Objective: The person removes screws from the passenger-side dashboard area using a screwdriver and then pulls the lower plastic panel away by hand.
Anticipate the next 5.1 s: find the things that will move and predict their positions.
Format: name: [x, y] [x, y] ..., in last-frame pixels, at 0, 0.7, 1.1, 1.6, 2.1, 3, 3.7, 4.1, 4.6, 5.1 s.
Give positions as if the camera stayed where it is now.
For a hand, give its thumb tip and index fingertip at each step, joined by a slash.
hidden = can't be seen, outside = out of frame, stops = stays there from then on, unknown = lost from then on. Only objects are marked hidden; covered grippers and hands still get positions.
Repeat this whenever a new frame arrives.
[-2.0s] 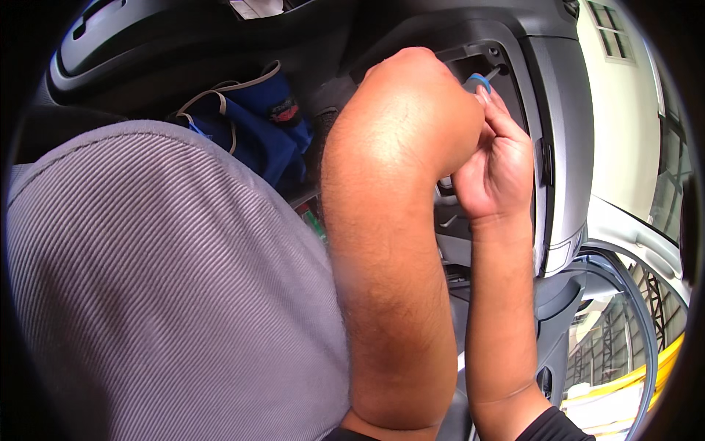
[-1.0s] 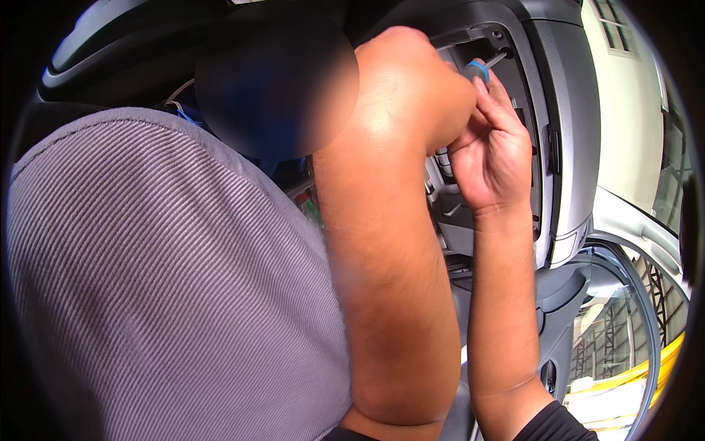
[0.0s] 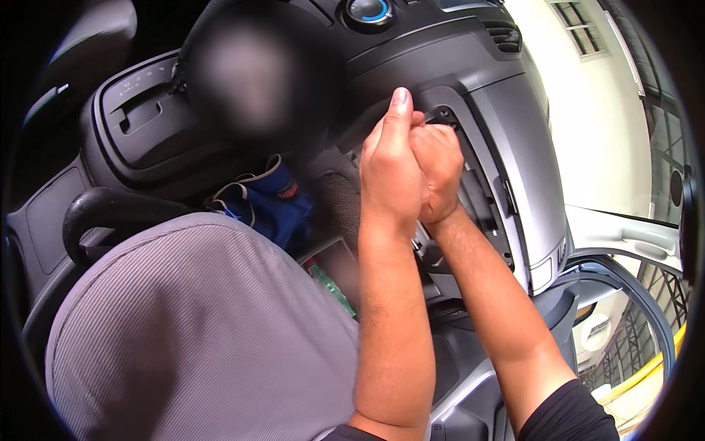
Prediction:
blue and grey screwdriver: hidden hidden hidden hidden hidden hidden [429, 149] [438, 156] [427, 165] [425, 157]
left hand: [391, 91]/[421, 114] [364, 104]/[401, 113] [367, 110]/[399, 104] [360, 115]/[384, 105] [368, 98]/[418, 107] [388, 97]/[399, 121] [427, 194]/[386, 178] [438, 185]/[394, 165] [443, 202]/[411, 196] [433, 188]/[404, 180]
right hand: [396, 165]/[400, 155] [381, 155]/[366, 147] [388, 146]/[385, 148] [396, 136]/[393, 143] [414, 140]/[413, 141] [419, 127]/[409, 137] [483, 129]/[475, 119] [452, 161]/[426, 149] [440, 154]/[416, 153] [439, 148]/[412, 148]

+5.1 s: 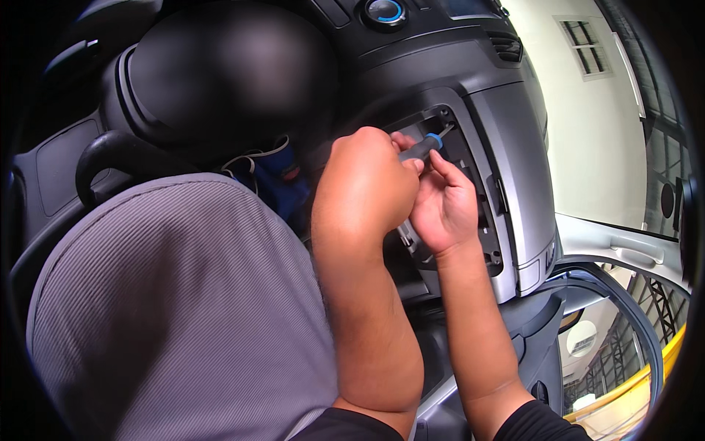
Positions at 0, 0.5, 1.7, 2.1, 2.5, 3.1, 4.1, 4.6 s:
blue and grey screwdriver: [425, 147] [427, 139] [427, 156] [420, 150] [424, 155] [402, 221] [399, 275] [380, 222]
left hand: [432, 173]/[405, 165] [412, 142]/[394, 174] [427, 164]/[399, 148] [415, 159]/[384, 151] [414, 156]/[372, 154] [425, 162]/[411, 153] [389, 214]/[384, 217] [391, 203]/[390, 206]
right hand: [439, 141]/[414, 139] [442, 136]/[416, 139] [443, 143]/[426, 146] [437, 140]/[420, 141] [422, 143]/[413, 148] [388, 223]/[401, 214] [407, 266]/[395, 263] [387, 226]/[376, 219]

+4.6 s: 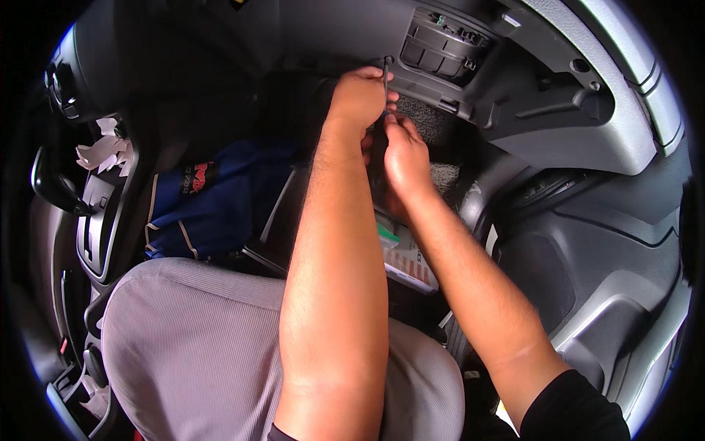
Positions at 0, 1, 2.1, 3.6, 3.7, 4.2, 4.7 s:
blue and grey screwdriver: [387, 110] [384, 112] [360, 130] [386, 130] [391, 127] [380, 134] [375, 130]
left hand: [383, 78]/[394, 79] [381, 77]/[390, 78] [368, 156]/[338, 167] [388, 139]/[362, 137] [389, 135]/[373, 137] [396, 157]/[382, 164] [377, 158]/[348, 143]
right hand: [389, 113]/[375, 112] [388, 113]/[372, 110] [373, 118]/[352, 110] [387, 117]/[367, 125] [393, 117]/[368, 124] [384, 123]/[365, 129] [377, 116]/[369, 118]

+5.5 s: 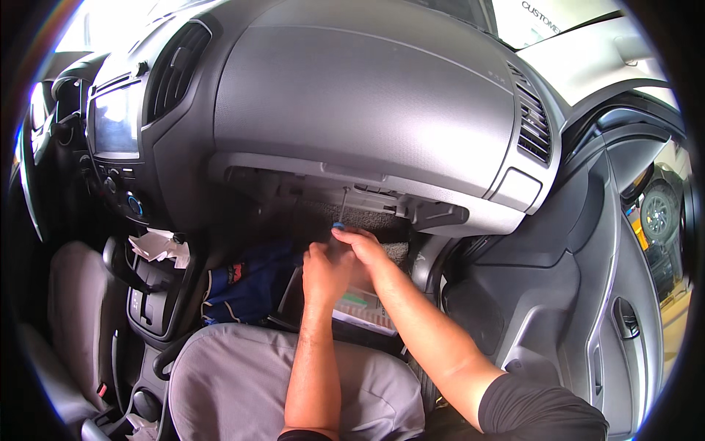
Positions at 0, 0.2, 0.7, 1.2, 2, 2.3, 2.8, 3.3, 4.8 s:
blue and grey screwdriver: [337, 234] [337, 234] [341, 232] [339, 240] [338, 237] [336, 237] [349, 267] [339, 266] [335, 271]
left hand: [345, 256]/[324, 247] [344, 254]/[325, 249] [346, 256]/[330, 245] [344, 257]/[325, 243] [339, 255]/[320, 245] [341, 256]/[325, 249] [350, 290]/[338, 290] [344, 285]/[329, 286] [338, 287]/[323, 286]
right hand: [337, 230]/[335, 228] [335, 231]/[332, 227] [344, 232]/[340, 226] [341, 221]/[335, 223] [349, 196]/[346, 198] [352, 188]/[349, 189] [363, 250]/[361, 255] [378, 268]/[380, 273] [380, 232]/[383, 205]

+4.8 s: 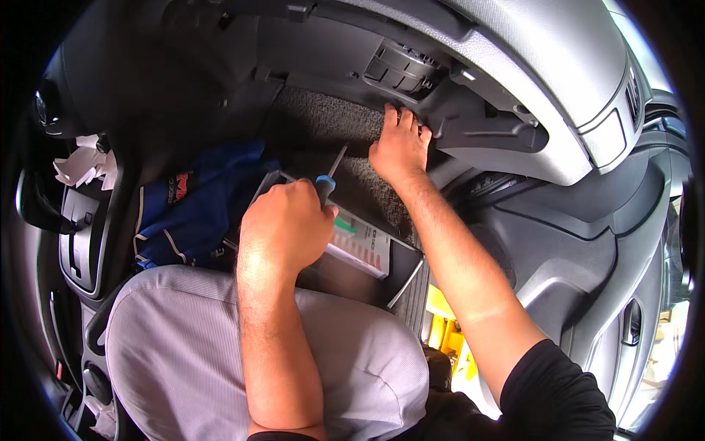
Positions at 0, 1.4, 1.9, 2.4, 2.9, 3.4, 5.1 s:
blue and grey screwdriver: [324, 186] [316, 189] [329, 186] [334, 184] [348, 160] [400, 195] [394, 222]
left hand: [327, 211]/[304, 207] [325, 213]/[302, 204] [336, 208]/[313, 189] [339, 211]/[317, 205] [333, 209]/[316, 211] [398, 234]/[374, 206] [445, 86]/[439, 77]
right hand: [383, 143]/[393, 109] [383, 123]/[389, 90] [382, 115]/[391, 90] [468, 62]/[449, 51] [431, 68]/[419, 46] [397, 200]/[390, 184] [515, 244]/[530, 219]

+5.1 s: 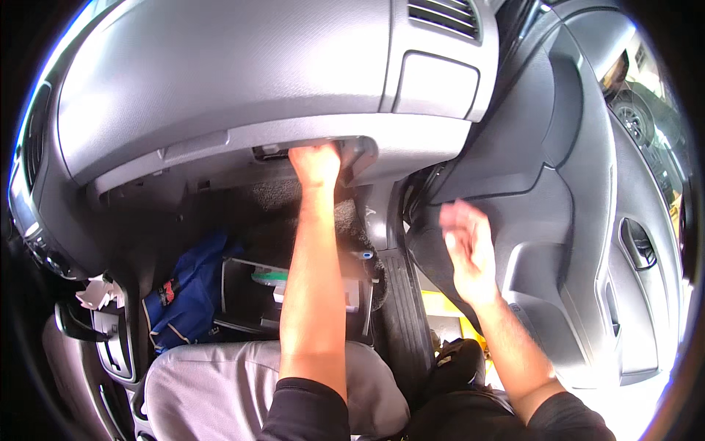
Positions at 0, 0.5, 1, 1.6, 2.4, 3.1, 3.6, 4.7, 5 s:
grey plastic dashboard panel: [270, 165] [272, 150] [253, 158] [256, 149] [282, 136] [283, 123] [285, 113] stops
left hand: [322, 125]/[317, 118] [298, 127]/[292, 119] [284, 127]/[275, 122] [277, 165]/[289, 162] [267, 166]/[280, 144] [179, 203]/[203, 167] [179, 186]/[191, 155] [185, 181]/[192, 159] [185, 189]/[190, 170]
right hand: [445, 233]/[455, 200] [405, 179]/[431, 152] [382, 193]/[377, 184] [394, 174]/[379, 173] [412, 157]/[380, 154] [432, 156]/[380, 155] [432, 155]/[383, 154] stops

